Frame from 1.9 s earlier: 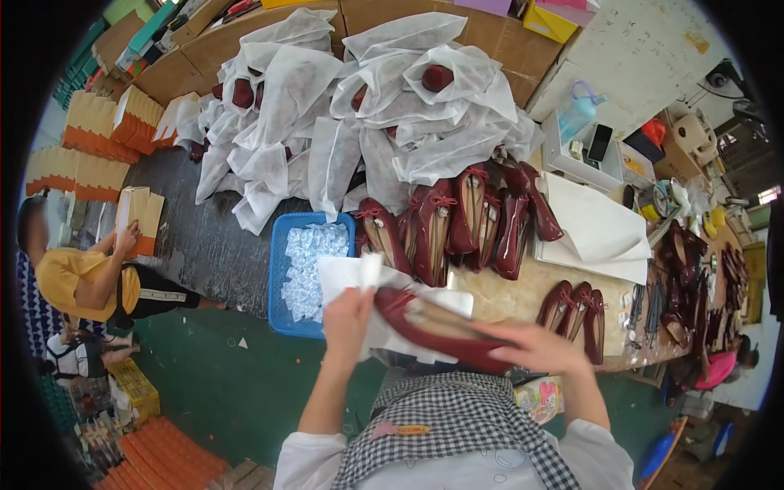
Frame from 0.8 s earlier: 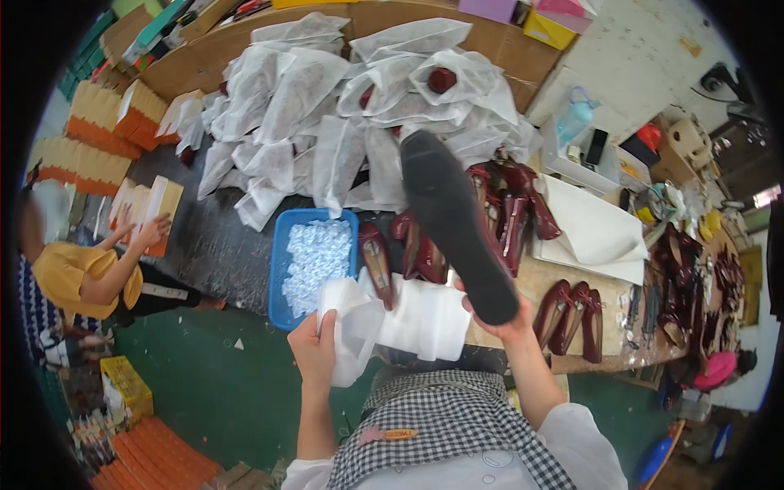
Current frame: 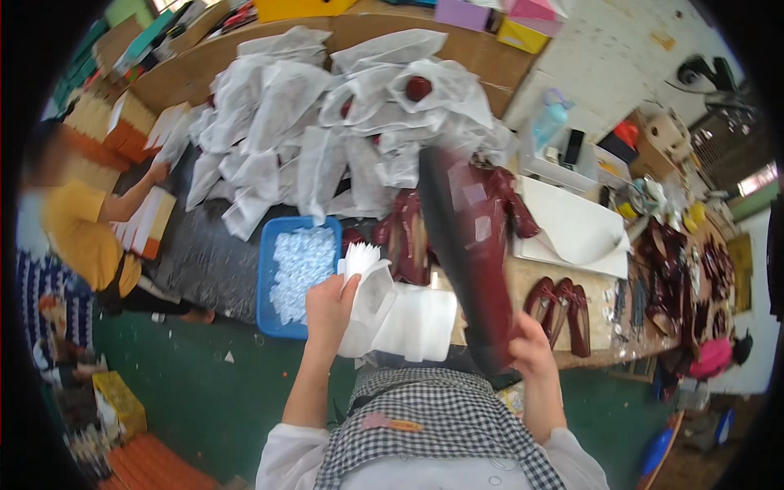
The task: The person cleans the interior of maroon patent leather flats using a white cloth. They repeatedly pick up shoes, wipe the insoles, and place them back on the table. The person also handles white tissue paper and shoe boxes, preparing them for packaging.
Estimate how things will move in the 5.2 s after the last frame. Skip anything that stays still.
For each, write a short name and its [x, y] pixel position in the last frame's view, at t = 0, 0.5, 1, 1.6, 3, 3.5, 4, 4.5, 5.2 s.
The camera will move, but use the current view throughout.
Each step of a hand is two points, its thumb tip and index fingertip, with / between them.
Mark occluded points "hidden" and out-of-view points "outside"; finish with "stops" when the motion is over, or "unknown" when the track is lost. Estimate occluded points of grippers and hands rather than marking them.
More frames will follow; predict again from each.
maroon patent flat shoe: [468, 255] [366, 260] hidden hidden hidden hidden hidden hidden hidden
maroon patent flat shoe: [355, 239] [357, 255] [358, 264] [482, 230] hidden hidden hidden hidden hidden
maroon patent flat shoe: [491, 234] [491, 234] [491, 234] [491, 234] [491, 234] [540, 254] [612, 241] [499, 317] hidden
bunch of white fabric bags: [365, 300] [343, 313] [321, 336] [350, 318] [402, 325] [444, 336] [449, 329] [430, 322] [425, 318]
white fabric shoe bag: hidden [357, 243] [375, 172] [375, 172] hidden hidden hidden hidden hidden
left hand: [355, 278]/[340, 294] [372, 341]/[362, 354] [295, 332]/[301, 340] [337, 304]/[326, 322] [385, 309]/[383, 324] [428, 325]/[423, 334] [436, 312]/[427, 328] [433, 310]/[423, 322] [411, 298]/[415, 312]
right hand: [506, 345]/[485, 310] [404, 306]/[398, 295] [373, 308]/[373, 285] [528, 300]/[486, 292] [491, 268]/[495, 260] [558, 280]/[541, 274] [610, 289]/[594, 271] [531, 336]/[520, 325] [463, 300]/[461, 297]

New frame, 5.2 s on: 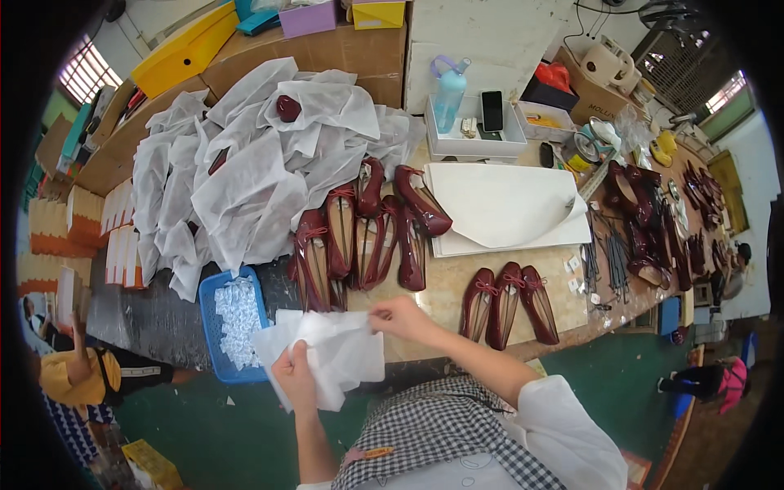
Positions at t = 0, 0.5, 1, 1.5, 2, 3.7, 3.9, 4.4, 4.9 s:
maroon patent flat shoe: [412, 249] [415, 257] [495, 265] [372, 384] hidden hidden hidden hidden hidden
maroon patent flat shoe: [539, 304] [539, 304] [539, 304] [539, 304] [539, 304] [439, 316] [416, 319] [393, 338] [394, 343]
bunch of white fabric bags: [325, 355] [341, 355] [351, 353] [325, 347] [316, 370] [350, 357] [335, 375] [332, 377] [340, 376]
left hand: [301, 342]/[313, 352] [325, 339]/[325, 356] [335, 334]/[326, 354] [347, 358]/[337, 371] [282, 353]/[292, 352] [334, 344]/[329, 338] [324, 362]/[318, 356] [321, 365]/[317, 359] [326, 360]/[321, 354]
right hand: [365, 328]/[366, 323] [427, 284]/[423, 269] [525, 323]/[490, 320] [418, 380]/[401, 360] [308, 356]/[307, 353] [477, 361]/[448, 333] [475, 349]/[435, 360] [464, 365]/[415, 378] [464, 376]/[418, 393]

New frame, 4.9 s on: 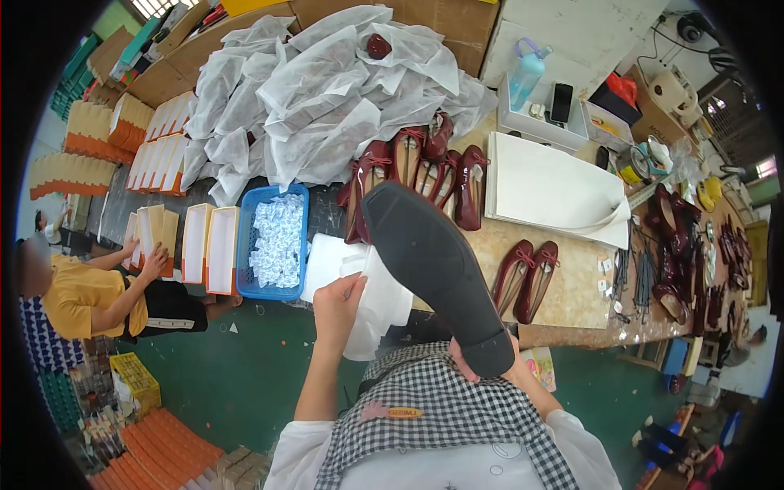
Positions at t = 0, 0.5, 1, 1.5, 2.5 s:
maroon patent flat shoe: [437, 277] [433, 271] [469, 290] [439, 323] [408, 329]
bunch of white fabric bags: [371, 300] [364, 308] [384, 282] [407, 254] [376, 245]
left hand: [362, 280]/[359, 274] [355, 273]/[355, 267] [409, 242]/[397, 246] [383, 240]/[375, 243] [326, 231]/[323, 235]
right hand: [499, 323]/[448, 333] [484, 326]/[447, 298] [463, 350]/[468, 294] [433, 360]/[430, 303] [408, 364]/[406, 308]

